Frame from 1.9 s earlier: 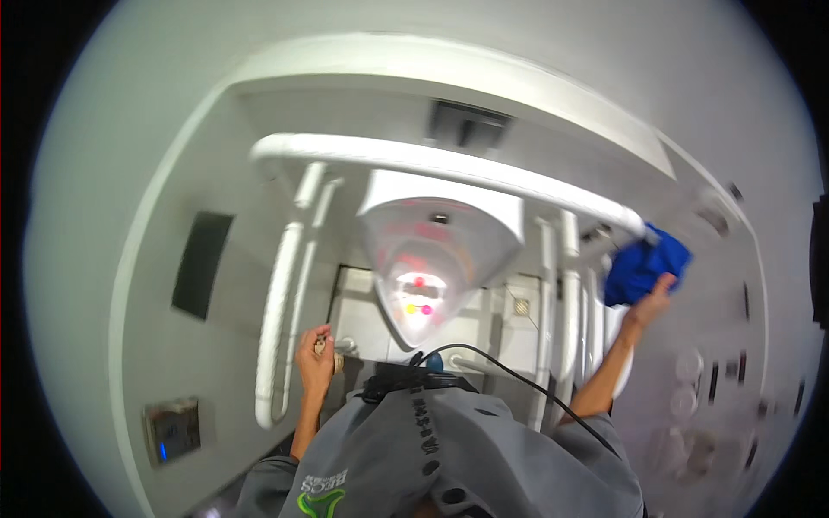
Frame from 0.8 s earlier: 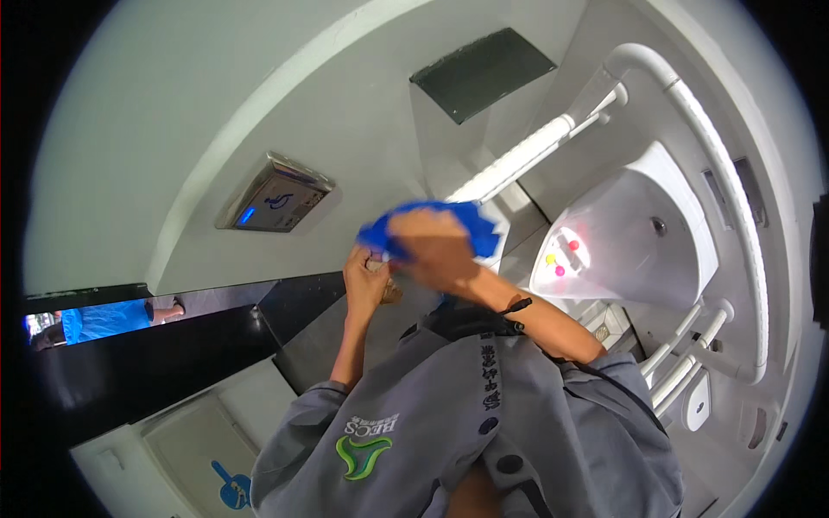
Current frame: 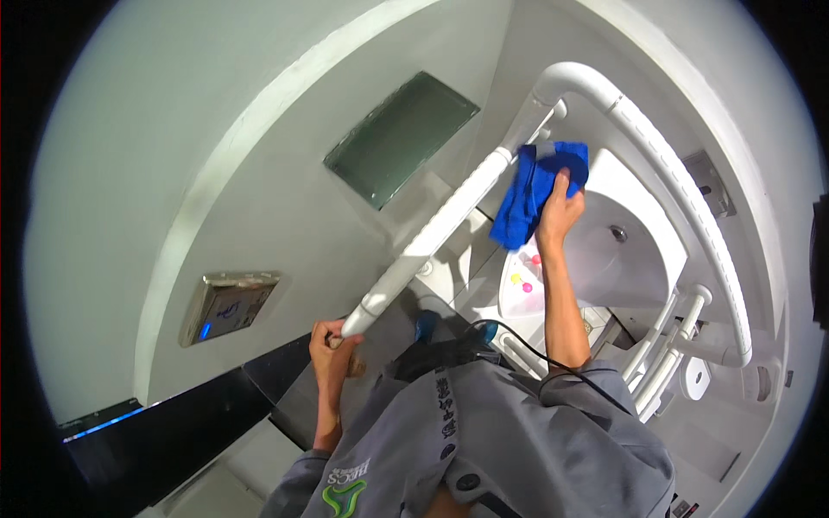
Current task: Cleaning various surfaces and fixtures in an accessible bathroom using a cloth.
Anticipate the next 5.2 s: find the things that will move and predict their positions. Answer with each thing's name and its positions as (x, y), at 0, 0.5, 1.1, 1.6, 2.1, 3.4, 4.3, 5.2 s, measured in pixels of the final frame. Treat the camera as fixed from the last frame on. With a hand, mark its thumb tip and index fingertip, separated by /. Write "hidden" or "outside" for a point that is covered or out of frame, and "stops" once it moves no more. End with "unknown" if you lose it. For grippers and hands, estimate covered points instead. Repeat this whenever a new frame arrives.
blue cleaning cloth: (539, 190) (536, 151) (374, 290) (417, 331) (417, 109) (651, 326) (775, 293) (776, 288)
crumpled brown paper towel: (352, 363) (351, 365) (363, 357) (366, 352) (369, 349) (471, 309) (795, 162) (762, 196)
left hand: (359, 339)/(345, 331) (361, 341)/(344, 332) (374, 333)/(348, 314) (380, 327)/(352, 303) (374, 326)/(355, 305) (468, 272)/(456, 264) unknown
right hand: (553, 167)/(552, 165) (533, 141)/(548, 143) (394, 299)/(380, 273) (419, 311)/(408, 304) (407, 131)/(414, 113) (668, 330)/(679, 311) (780, 308)/(788, 301) (781, 302)/(790, 295)

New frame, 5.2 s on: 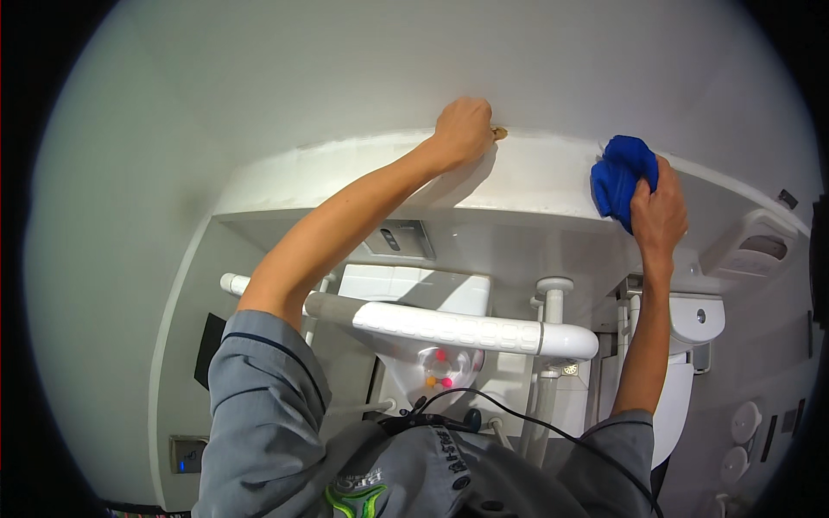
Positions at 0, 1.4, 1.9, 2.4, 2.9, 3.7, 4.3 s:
blue cleaning cloth: (622, 180) (591, 147) (311, 168) (252, 189) (673, 194) (231, 206) (195, 286)
crumpled brown paper towel: (499, 132) (411, 389) (405, 392) (376, 393) (397, 398) (383, 392) (370, 390)
left hand: (492, 133)/(472, 136) (405, 384)/(409, 393) (396, 386)/(405, 387) (371, 385)/(376, 391) (389, 388)/(395, 390) (370, 389)/(378, 389) (361, 386)/(368, 386)
right hand: (648, 181)/(653, 156) (606, 134)/(610, 115) (315, 155)/(315, 145) (259, 184)/(266, 172) (682, 192)/(692, 180) (232, 196)/(236, 186) (188, 279)/(194, 265)

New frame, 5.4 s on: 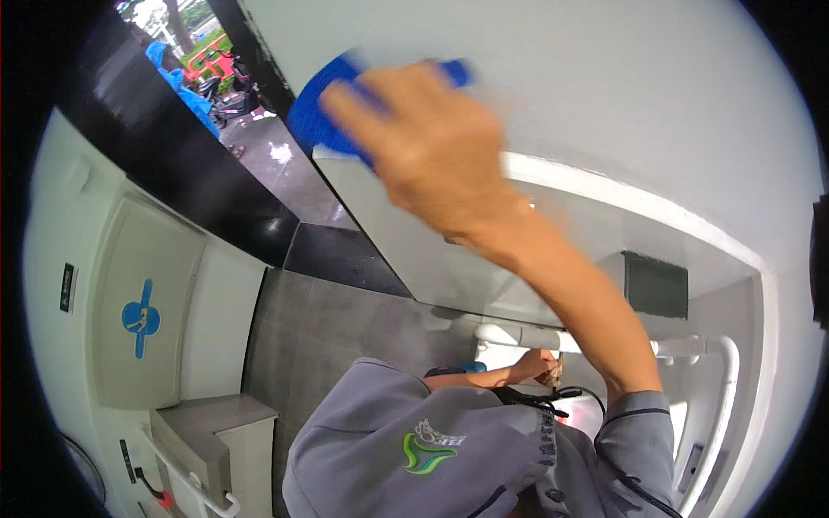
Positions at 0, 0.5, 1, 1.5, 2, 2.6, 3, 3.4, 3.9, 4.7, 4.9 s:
blue cleaning cloth: (343, 110) (426, 162) (664, 245) (618, 284) (613, 328) (465, 249) (396, 326) (349, 289) (279, 255) (109, 233) (94, 346)
crumpled brown paper towel: (554, 372) (551, 368) (556, 373) (565, 390) (508, 380) (379, 407) (283, 401) (192, 377) hidden hidden hidden
left hand: (557, 365)/(551, 370) (557, 361)/(552, 365) (555, 368)/(553, 372) (569, 380)/(569, 384) (509, 370)/(512, 372) (368, 404)/(370, 397) (277, 397)/(276, 395) (185, 376)/(186, 378) (101, 349)/(93, 353) (213, 401)/(214, 408) (224, 417)/(228, 422)
right hand: (389, 141)/(364, 106) (432, 185)/(406, 171) (680, 245)/(679, 213) (632, 285)/(626, 263) (630, 324)/(629, 303) (469, 227)/(454, 202) (394, 307)/(389, 294) (345, 274)/(339, 264) (274, 243)/(269, 235) (106, 238)/(102, 230) (93, 354)/(88, 351)

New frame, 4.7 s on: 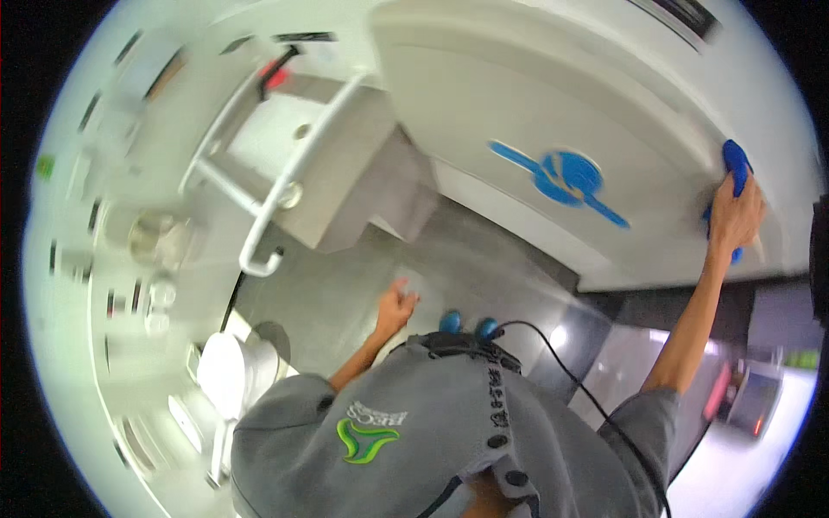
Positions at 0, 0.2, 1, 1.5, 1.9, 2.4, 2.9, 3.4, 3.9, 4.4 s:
blue cleaning cloth: (732, 188) (516, 40) (539, 46) (643, 137) (497, 358) (473, 383) (387, 192) (451, 191) (537, 235) (494, 328)
crumpled brown paper towel: hidden hidden (394, 325) (448, 291) (404, 341) (405, 354) (409, 362) (411, 371) (407, 368) hidden
beige fold-down baby changing table: (570, 162) (570, 162) (570, 162) (567, 160) (493, 264) (483, 273) (481, 284) stops
left hand: (415, 298)/(406, 281) (392, 308)/(386, 301) (387, 304)/(393, 302) (443, 271)/(448, 263) (407, 317)/(413, 314) (407, 341)/(408, 344) (406, 348)/(409, 354) (406, 353)/(411, 359) (403, 347)/(406, 354) (397, 348)/(398, 352)
right hand: (727, 172)/(742, 164) (495, 31)/(500, 14) (526, 15)/(535, 10) (642, 113)/(651, 109) (502, 354)/(513, 331) (473, 364)/(478, 353) (399, 208)/(383, 192) (465, 201)/(450, 183) (553, 244)/(557, 228) (505, 339)/(500, 318)

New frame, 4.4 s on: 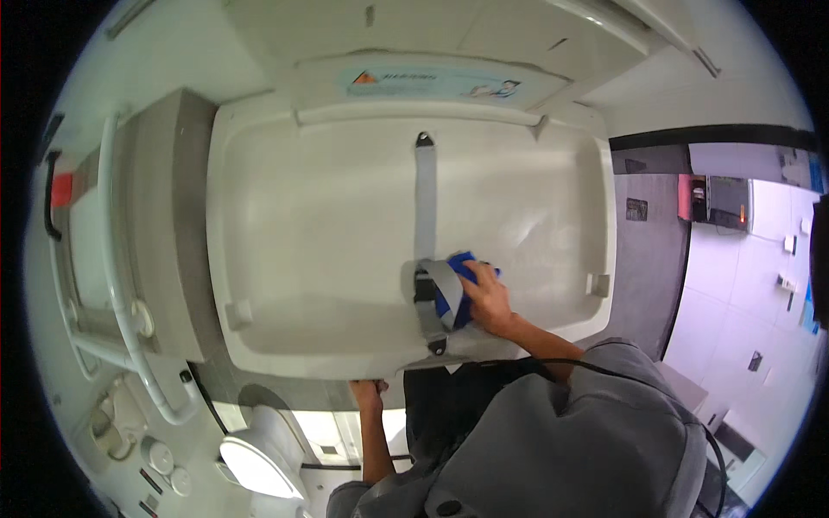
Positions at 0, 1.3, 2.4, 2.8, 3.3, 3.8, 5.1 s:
blue cleaning cloth: (459, 286) (468, 282) (395, 312) (358, 319) (495, 377) (420, 350) (502, 370)
crumpled brown paper towel: hidden hidden (382, 372) (378, 394) (354, 363) (348, 363) (344, 366)
left hand: (366, 363)/(370, 367) (349, 361)/(351, 357) (368, 361)/(376, 362) (366, 380)/(364, 366) (347, 351)/(347, 345) stops
right hand: (478, 290)/(459, 272) (478, 292)/(463, 278) (395, 298)/(373, 282) (357, 311)/(336, 305) (507, 385)/(499, 362) (429, 362)/(429, 341) (512, 376)/(513, 361)

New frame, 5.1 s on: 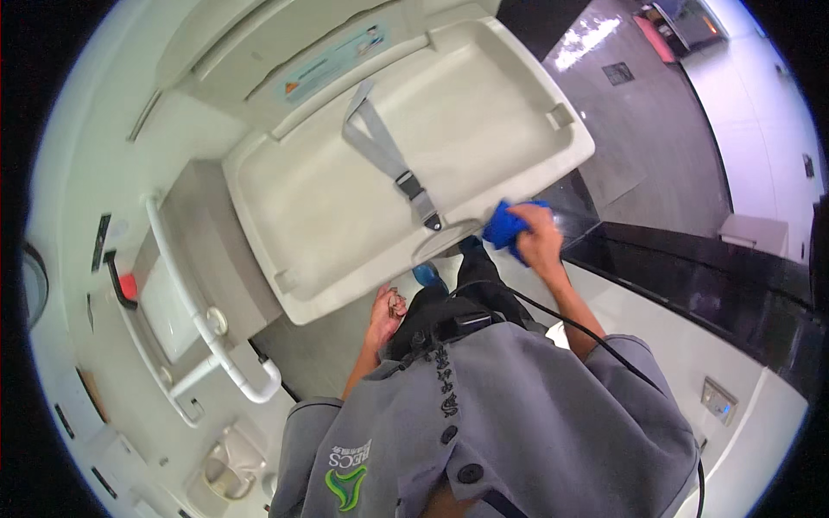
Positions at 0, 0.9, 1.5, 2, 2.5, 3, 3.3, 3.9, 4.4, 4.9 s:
blue cleaning cloth: (510, 228) (530, 139) outside outside outside (253, 237) (196, 281) (183, 300) (181, 286) (172, 280)
crumpled brown paper towel: (395, 304) (296, 215) (197, 111) (236, 240) (288, 336) (328, 392) (301, 408) (260, 436) (183, 410) (154, 374)
beige fold-down baby changing table: (399, 168) (410, 134) (313, 25) (296, 36) stops
left hand: (392, 290)/(394, 283) (277, 280)/(285, 284) (174, 101)/(183, 92) (343, 232)/(352, 227) (340, 319)/(349, 315) (310, 383)/(314, 380) (286, 402)/(292, 399) (257, 432)/(257, 429) (185, 406)/(181, 403) (157, 372)/(151, 371)
right hand: (525, 231)/(512, 213) (542, 126)/(538, 104) outside outside (208, 4)/outside (241, 229)/(235, 213) (177, 262)/(177, 258) (167, 291)/(169, 286) (165, 283)/(170, 273) (164, 280)/(167, 270)

